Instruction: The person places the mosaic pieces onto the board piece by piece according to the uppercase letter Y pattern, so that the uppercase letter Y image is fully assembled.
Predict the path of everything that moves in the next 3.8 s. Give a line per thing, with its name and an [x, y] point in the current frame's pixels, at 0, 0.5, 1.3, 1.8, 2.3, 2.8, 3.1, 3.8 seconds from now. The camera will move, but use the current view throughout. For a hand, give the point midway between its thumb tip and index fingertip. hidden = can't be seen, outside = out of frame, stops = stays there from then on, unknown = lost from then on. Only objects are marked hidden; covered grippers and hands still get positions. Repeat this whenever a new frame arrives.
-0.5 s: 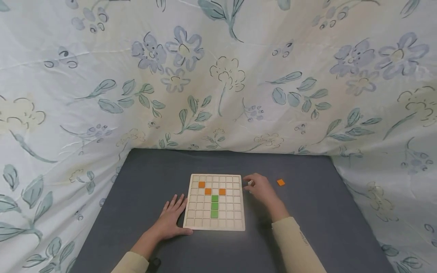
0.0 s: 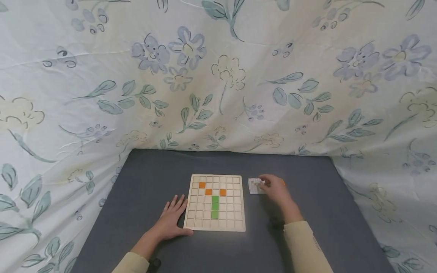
orange square mosaic tile: [281, 182] [281, 182] [281, 185] [276, 184] [261, 191] [247, 191] [242, 191] [230, 193]
right hand: [262, 182] [280, 183] [284, 187] [279, 184] [263, 192] [249, 192] [243, 193] [230, 193]

